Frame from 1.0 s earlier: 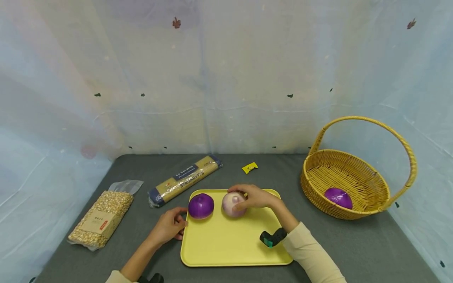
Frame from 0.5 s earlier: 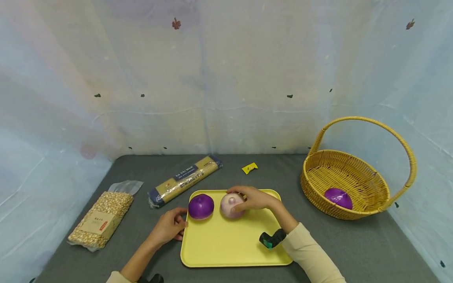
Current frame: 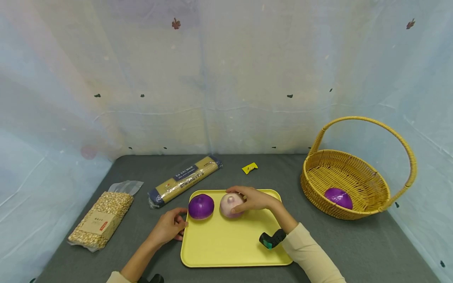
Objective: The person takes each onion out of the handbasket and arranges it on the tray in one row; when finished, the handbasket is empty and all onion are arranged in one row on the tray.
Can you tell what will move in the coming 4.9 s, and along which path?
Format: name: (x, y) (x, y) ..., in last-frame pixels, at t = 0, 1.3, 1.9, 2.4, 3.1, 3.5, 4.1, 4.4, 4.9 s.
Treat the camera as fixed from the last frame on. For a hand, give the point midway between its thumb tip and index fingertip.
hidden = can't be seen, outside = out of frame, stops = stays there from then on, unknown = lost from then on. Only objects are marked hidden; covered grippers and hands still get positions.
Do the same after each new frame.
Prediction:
right hand: (227, 202) (227, 203) (228, 202) (235, 187) (265, 159) (279, 152) (294, 145) (301, 143) (311, 143)

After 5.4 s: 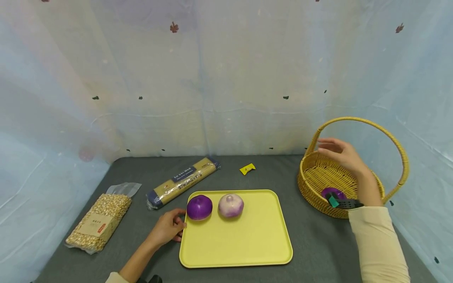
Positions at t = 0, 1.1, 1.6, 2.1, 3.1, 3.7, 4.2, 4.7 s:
bright purple onion: (333, 196) (333, 196) (333, 196) (333, 196) (333, 194) (328, 178) (315, 170) (302, 172)
right hand: (318, 146) (333, 160) (335, 168) (331, 178) (325, 189) (322, 170) (311, 162) (297, 165)

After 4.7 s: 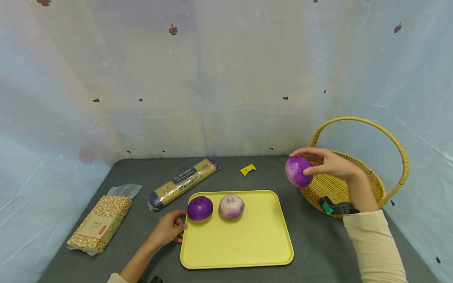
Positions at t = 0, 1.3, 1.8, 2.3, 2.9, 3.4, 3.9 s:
bright purple onion: (299, 171) (271, 196) (266, 202) (264, 204) (263, 205) (262, 205) hidden
right hand: (297, 165) (263, 192) (257, 200) (254, 201) stops

